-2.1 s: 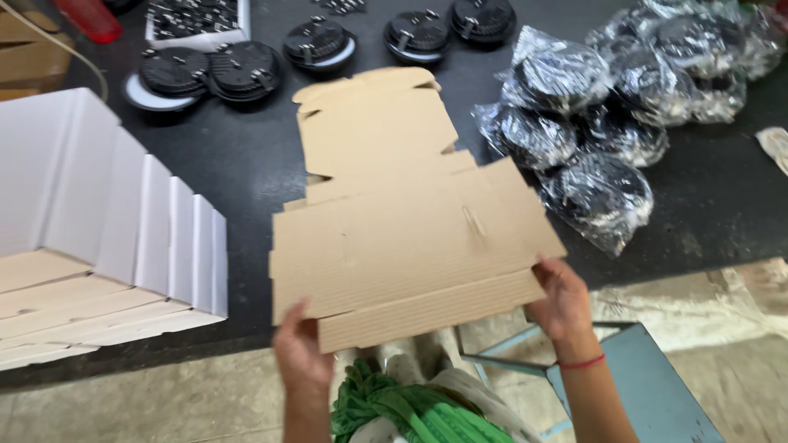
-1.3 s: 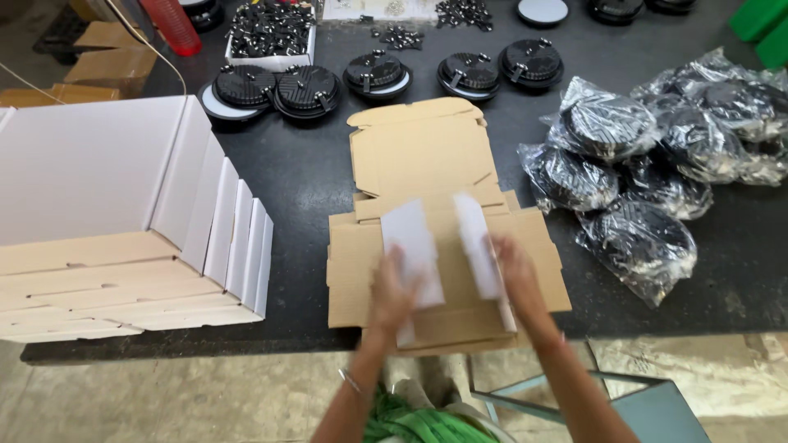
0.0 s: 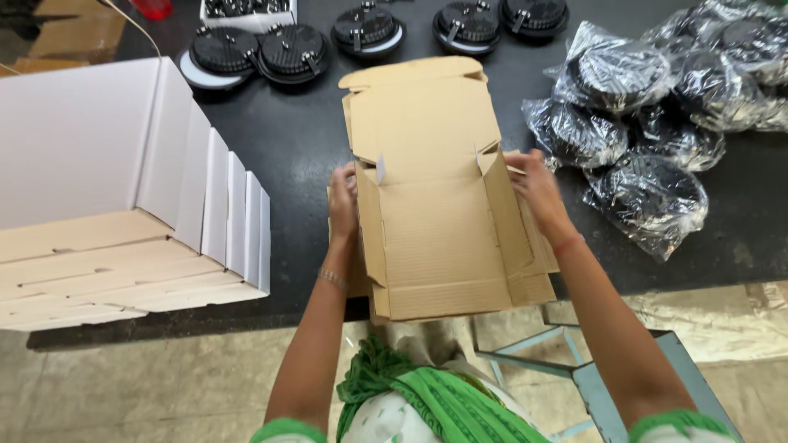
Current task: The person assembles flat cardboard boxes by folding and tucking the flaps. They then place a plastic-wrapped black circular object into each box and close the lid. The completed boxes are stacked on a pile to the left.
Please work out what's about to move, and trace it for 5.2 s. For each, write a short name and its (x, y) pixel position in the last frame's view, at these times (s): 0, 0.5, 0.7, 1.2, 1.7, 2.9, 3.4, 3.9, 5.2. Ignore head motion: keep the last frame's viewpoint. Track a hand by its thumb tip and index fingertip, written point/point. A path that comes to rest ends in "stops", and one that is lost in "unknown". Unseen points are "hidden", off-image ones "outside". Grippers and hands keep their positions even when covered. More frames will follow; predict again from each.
white and brown folding cardboard box: (431, 209) (437, 212) (436, 206) (432, 196) (439, 194) (439, 187) (425, 190) (420, 183) (427, 179)
left hand: (341, 178)/(356, 176) (432, 342)/(424, 311) (404, 314)/(399, 281) (361, 274)/(351, 254) (359, 146)/(380, 145) (403, 202)/(370, 197) (369, 220)/(357, 197) (372, 223)/(359, 204) (460, 219)/(455, 181)
right hand: (539, 158)/(509, 168) (487, 333)/(489, 308) (466, 332)/(463, 308) (464, 278)/(448, 264) (467, 272)/(457, 265) (449, 283)/(443, 271) (436, 284)/(434, 278) (538, 208)/(529, 192) (476, 222)/(495, 201)

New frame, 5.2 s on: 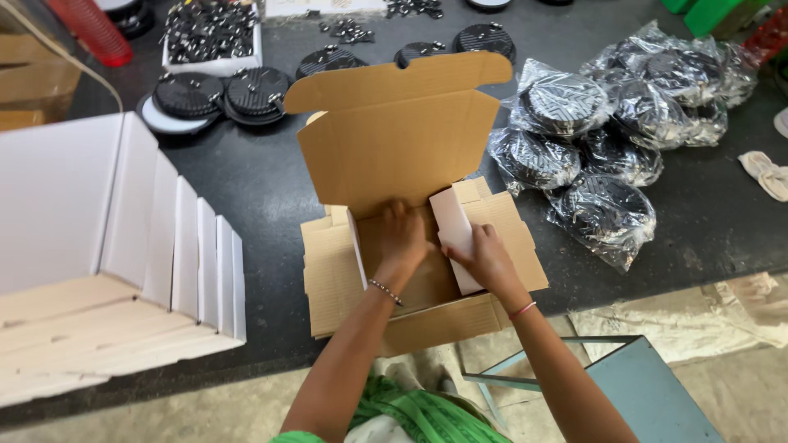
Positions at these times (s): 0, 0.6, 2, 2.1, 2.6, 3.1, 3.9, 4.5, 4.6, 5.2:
white and brown folding cardboard box: (400, 209) (406, 220) (410, 208) (410, 208) (410, 202) (424, 246) (420, 217) (411, 188) (412, 186) (418, 188)
plastic-wrapped black round light: (603, 215) (603, 215) (482, 241) (432, 254) (432, 286) (432, 286) hidden hidden hidden hidden
left hand: (435, 245)/(427, 208) (458, 221)/(463, 223) (331, 276)/(329, 263) (332, 270)/(330, 257) (326, 148)/(296, 131) (347, 254)/(358, 233) (359, 233)/(313, 193) (334, 136)/(331, 139) (337, 130)/(330, 145) (347, 151)/(342, 145)
right hand: (450, 247)/(467, 226) (457, 251)/(470, 245) (519, 254)/(517, 221) (464, 268)/(455, 241) (465, 122)/(484, 107) (499, 221)/(479, 204) (498, 209)/(495, 173) (495, 125)/(492, 129) (488, 124)/(487, 127) (494, 143)/(487, 124)

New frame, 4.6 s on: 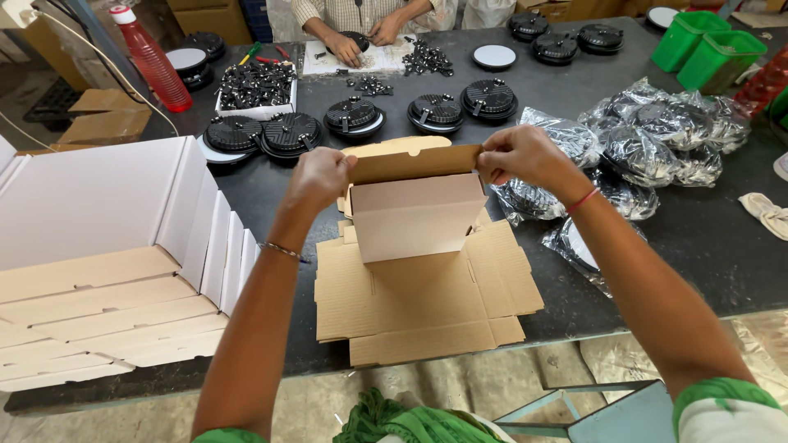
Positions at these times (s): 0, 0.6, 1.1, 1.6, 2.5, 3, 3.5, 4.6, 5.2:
white and brown folding cardboard box: (416, 209) (419, 209) (416, 209) (415, 211) (423, 238) (425, 211) (233, 152) (82, 187) (63, 188)
left hand: (353, 160)/(347, 173) (360, 176)/(356, 171) (368, 221)/(351, 186) (377, 213)/(352, 200) (369, 233)/(375, 192) (378, 218)/(371, 178) (117, 262)/(106, 194) (12, 265)/outside (191, 312)/(152, 302)
right hand: (484, 156)/(484, 160) (488, 172)/(482, 156) (482, 208)/(483, 175) (473, 231)/(485, 205) (472, 289)/(476, 292) (458, 343)/(453, 332) (431, 128)/(405, 98) (197, 101)/(199, 110) (347, 232)/(355, 203)

